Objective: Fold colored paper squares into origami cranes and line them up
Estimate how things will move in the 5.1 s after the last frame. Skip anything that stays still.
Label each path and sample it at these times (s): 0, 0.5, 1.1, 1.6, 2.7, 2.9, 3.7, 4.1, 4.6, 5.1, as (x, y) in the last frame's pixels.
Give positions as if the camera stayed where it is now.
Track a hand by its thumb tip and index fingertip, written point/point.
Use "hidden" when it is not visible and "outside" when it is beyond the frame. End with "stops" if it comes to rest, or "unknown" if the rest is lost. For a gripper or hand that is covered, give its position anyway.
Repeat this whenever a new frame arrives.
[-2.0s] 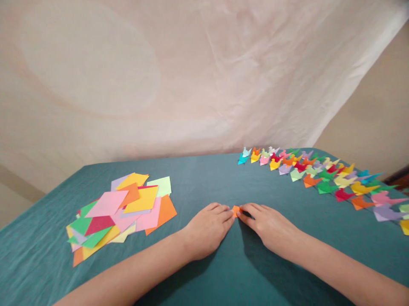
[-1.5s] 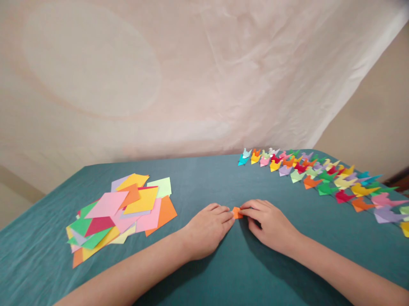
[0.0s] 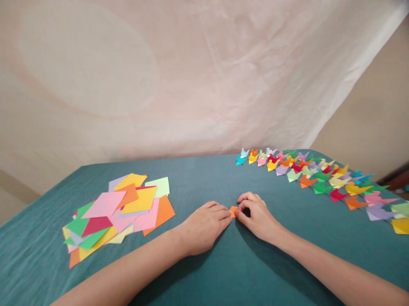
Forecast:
left hand: (225, 229)/(237, 220) (227, 228)/(237, 220) (224, 228)/(235, 222) (224, 226)/(235, 221) (227, 227)/(234, 218) (227, 227)/(232, 219) (223, 222)/(232, 218) (225, 224)/(232, 221) (224, 224)/(228, 224) (236, 214)/(232, 205)
right hand: (238, 211)/(239, 215) (239, 211)/(239, 208) (238, 212)/(240, 199) (243, 213)/(239, 199) (239, 219)/(232, 217) (239, 220)/(232, 216) (240, 219)/(232, 217) (240, 219)/(233, 216) (243, 215)/(237, 215) (244, 211)/(236, 214)

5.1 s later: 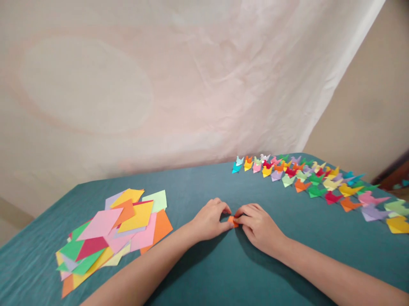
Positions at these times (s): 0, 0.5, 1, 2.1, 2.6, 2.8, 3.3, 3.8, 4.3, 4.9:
orange folded origami paper: (233, 222) (232, 217) (234, 216) (237, 208) (234, 213) (235, 212) (238, 214) (237, 212) (234, 215) (234, 215)
left hand: (234, 225)/(230, 216) (235, 222)/(230, 210) (239, 220)/(236, 223) (237, 216)/(232, 226) (234, 211)/(232, 216) (233, 211)/(232, 216) (235, 218)/(236, 219) (235, 215)/(234, 216) stops
right hand: (242, 221)/(235, 224) (238, 218)/(235, 213) (238, 216)/(239, 222) (240, 209)/(241, 217) (240, 209)/(240, 220) (241, 207)/(239, 212) (236, 221)/(236, 216) (240, 217)/(237, 213) (237, 214)/(237, 220) (237, 213)/(238, 220)

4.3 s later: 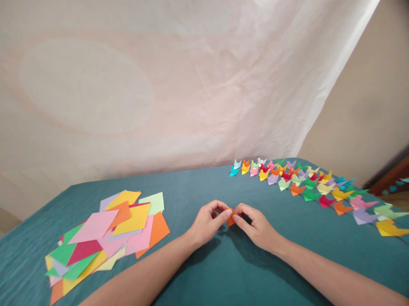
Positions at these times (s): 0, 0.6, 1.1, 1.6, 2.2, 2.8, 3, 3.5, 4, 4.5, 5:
left hand: (231, 212)/(230, 214) (232, 215)/(231, 217) (230, 213)/(228, 216) (229, 212)/(228, 210) (230, 214)/(231, 212) (230, 212)/(230, 209) (230, 212)/(230, 210) (231, 214)/(233, 210) (229, 222)/(236, 212) (227, 222)/(229, 215) (226, 219)/(227, 220)
right hand: (235, 217)/(235, 222) (234, 216)/(235, 223) (237, 212)/(236, 217) (237, 212)/(234, 213) (238, 213)/(233, 210) (240, 213)/(232, 208) (239, 213)/(231, 208) (238, 214)/(232, 209) (237, 218)/(232, 210) (235, 220)/(231, 215) (234, 222)/(231, 215)

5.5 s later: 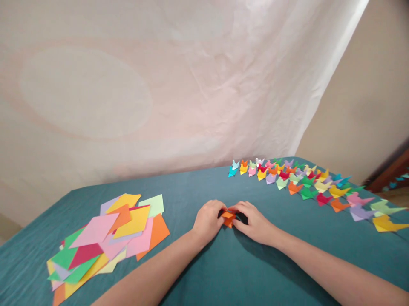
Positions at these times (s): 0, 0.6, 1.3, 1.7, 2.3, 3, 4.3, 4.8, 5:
right hand: (236, 221)/(229, 213) (235, 214)/(231, 214) (231, 216)/(230, 215) (230, 214)/(230, 214) (229, 213)/(229, 214) (230, 212)/(229, 214) (234, 215)/(230, 215) stops

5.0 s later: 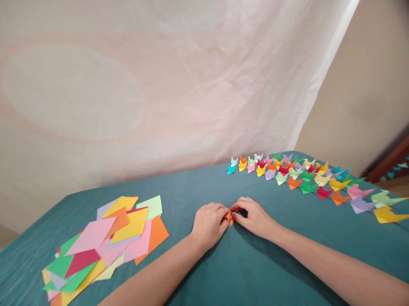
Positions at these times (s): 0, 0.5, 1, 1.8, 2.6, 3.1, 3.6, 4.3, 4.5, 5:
left hand: (229, 217)/(232, 215) (227, 216)/(232, 213) (227, 215)/(233, 213) (228, 220)/(234, 216) (225, 225)/(233, 219) stops
right hand: (234, 214)/(231, 214) (239, 216)/(233, 218) (238, 220)/(231, 219) (240, 221)/(233, 219) (241, 218)/(235, 219) (240, 218)/(232, 218) (237, 220)/(232, 220) (236, 225)/(231, 226) (236, 226)/(230, 228) (234, 230)/(231, 234)

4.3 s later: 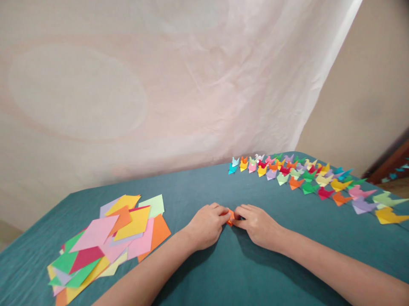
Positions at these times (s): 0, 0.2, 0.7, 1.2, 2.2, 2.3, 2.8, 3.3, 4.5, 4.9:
left hand: (224, 223)/(234, 220) (225, 223)/(233, 220) (226, 224)/(233, 221) (224, 226)/(234, 219) (221, 228)/(234, 229) (221, 228)/(235, 229) (223, 230)/(233, 230) (217, 225)/(235, 221) (220, 220)/(229, 210) (221, 213)/(227, 212)
right hand: (237, 224)/(232, 225) (237, 225)/(232, 227) (235, 229)/(233, 233) (241, 215)/(230, 218) (238, 216)/(235, 217) (239, 216)/(235, 217) (242, 221)/(232, 218) (242, 221)/(233, 222) (228, 212)/(228, 213) (227, 210)/(227, 213)

